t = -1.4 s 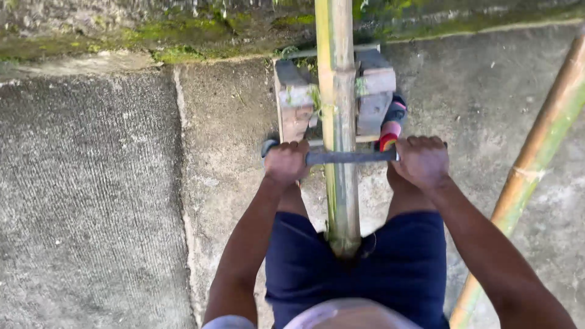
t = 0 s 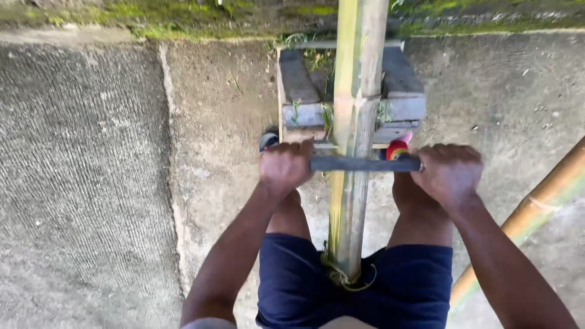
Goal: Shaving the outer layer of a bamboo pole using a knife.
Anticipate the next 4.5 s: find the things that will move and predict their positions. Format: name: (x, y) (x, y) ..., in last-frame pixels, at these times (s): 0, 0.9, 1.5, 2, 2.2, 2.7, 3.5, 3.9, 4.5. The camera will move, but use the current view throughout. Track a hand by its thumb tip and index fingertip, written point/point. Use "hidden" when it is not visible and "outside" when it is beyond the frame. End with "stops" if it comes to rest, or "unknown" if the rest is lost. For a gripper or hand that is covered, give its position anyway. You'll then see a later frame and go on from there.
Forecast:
long dark metal knife: (364, 164) (364, 37) (368, 116) (360, 161) (363, 65) (355, 154) (359, 135) (358, 201) (362, 151)
left hand: (306, 146)/(302, 150) (299, 49)/(288, 33) (305, 112)/(301, 112) (303, 154)/(300, 151) (310, 68)/(295, 65) (298, 144)/(293, 144) (308, 127)/(302, 130) (313, 186)/(306, 189) (312, 148)/(306, 144)
right hand: (413, 151)/(427, 159) (437, 44)/(443, 43) (418, 114)/(427, 118) (395, 165)/(413, 142) (428, 50)/(439, 53) (418, 129)/(430, 150) (431, 120)/(435, 137) (415, 181)/(424, 193) (430, 147)/(433, 154)

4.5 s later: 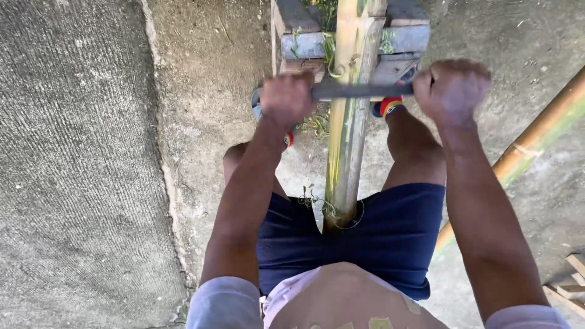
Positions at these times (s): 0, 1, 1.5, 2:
long dark metal knife: (362, 90) (366, 107) (369, 90) (369, 27)
left hand: (311, 89)/(304, 86) (315, 100)/(307, 107) (315, 89)/(311, 92) (306, 39)/(302, 28)
right hand: (431, 81)/(433, 89) (432, 87)/(438, 99) (440, 78)/(438, 83) (452, 11)/(456, 16)

